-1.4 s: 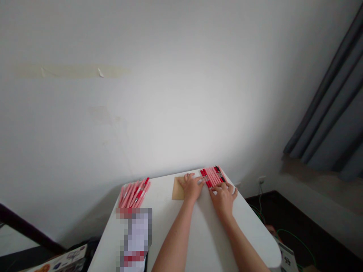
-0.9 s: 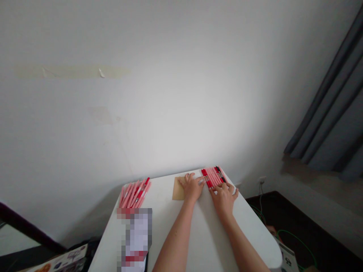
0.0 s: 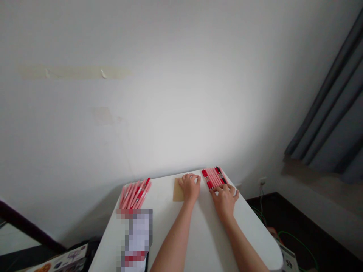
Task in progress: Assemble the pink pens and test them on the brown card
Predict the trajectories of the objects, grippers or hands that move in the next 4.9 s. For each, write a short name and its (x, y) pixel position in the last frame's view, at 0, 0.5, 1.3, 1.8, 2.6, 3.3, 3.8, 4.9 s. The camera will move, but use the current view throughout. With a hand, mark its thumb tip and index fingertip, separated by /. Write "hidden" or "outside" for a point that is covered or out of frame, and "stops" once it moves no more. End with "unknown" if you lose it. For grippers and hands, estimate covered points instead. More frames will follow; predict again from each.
bunch of pink pens: (135, 195) (135, 195) (135, 195) (135, 195) (133, 199) (134, 199) (139, 196) (155, 193)
left hand: (199, 178)/(199, 178) (191, 175)/(192, 174) (179, 202)/(179, 197) (175, 201)/(176, 195) (133, 207)/(136, 202) (134, 202)/(132, 195) (138, 198)/(139, 189) (159, 197)/(155, 188)
right hand: (214, 190)/(214, 192) (213, 189)/(214, 191) (195, 202)/(191, 199) (191, 200)/(187, 198) (154, 196)/(149, 194) (148, 200)/(141, 196) (150, 199)/(146, 195) (168, 195)/(162, 192)

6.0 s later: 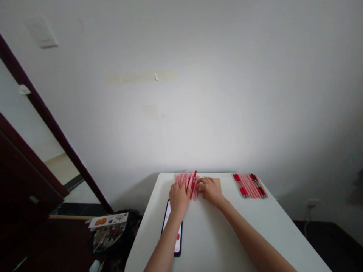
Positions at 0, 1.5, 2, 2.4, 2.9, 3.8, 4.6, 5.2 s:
pink pen barrel with refill: hidden (215, 191) (213, 197) stops
left hand: (188, 187)/(185, 179) (215, 193)/(215, 188) (216, 199)/(217, 196) (213, 198)/(215, 198) (212, 197)/(213, 195) (209, 198)/(213, 200) (211, 197)/(213, 193) (210, 197)/(212, 194)
right hand: (200, 190)/(194, 189) (226, 190)/(223, 191) (225, 197)/(219, 195) (223, 199)/(218, 196) (225, 199)/(221, 196) (226, 198)/(222, 198) stops

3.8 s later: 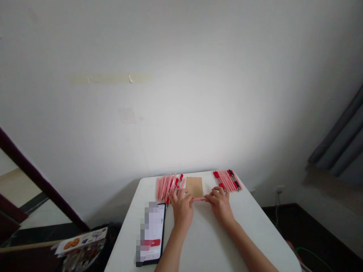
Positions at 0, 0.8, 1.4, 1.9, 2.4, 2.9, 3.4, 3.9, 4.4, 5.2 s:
left hand: (191, 199)/(194, 200) (192, 198)/(194, 194) (192, 198)/(194, 194) (190, 198)/(194, 195) (193, 197)/(195, 198) (193, 198)/(195, 194) (191, 198)/(194, 199) (194, 198)/(194, 191) (192, 197)/(193, 196) (194, 197)/(193, 195)

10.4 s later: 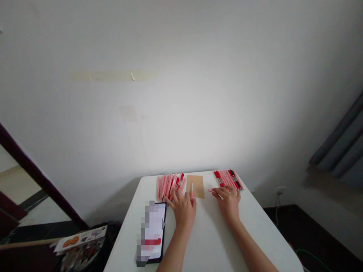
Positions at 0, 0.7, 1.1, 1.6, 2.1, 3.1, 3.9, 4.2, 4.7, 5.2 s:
translucent pink pen cap: (215, 192) (214, 192) (212, 195) (209, 197) (208, 198) (208, 198) stops
left hand: (192, 199)/(189, 196) (191, 197)/(188, 196) (196, 200)/(196, 196) (198, 201)/(198, 198) (200, 202)/(200, 199) (199, 202)/(199, 200) (195, 197)/(195, 197) (195, 199)/(194, 193) (195, 199)/(194, 196) (197, 200)/(196, 198)
right hand: (215, 191)/(213, 190) (214, 191)/(213, 190) (212, 194)/(209, 191) (208, 198)/(204, 195) (207, 199)/(202, 196) (207, 198)/(203, 197) (211, 195)/(207, 193) stops

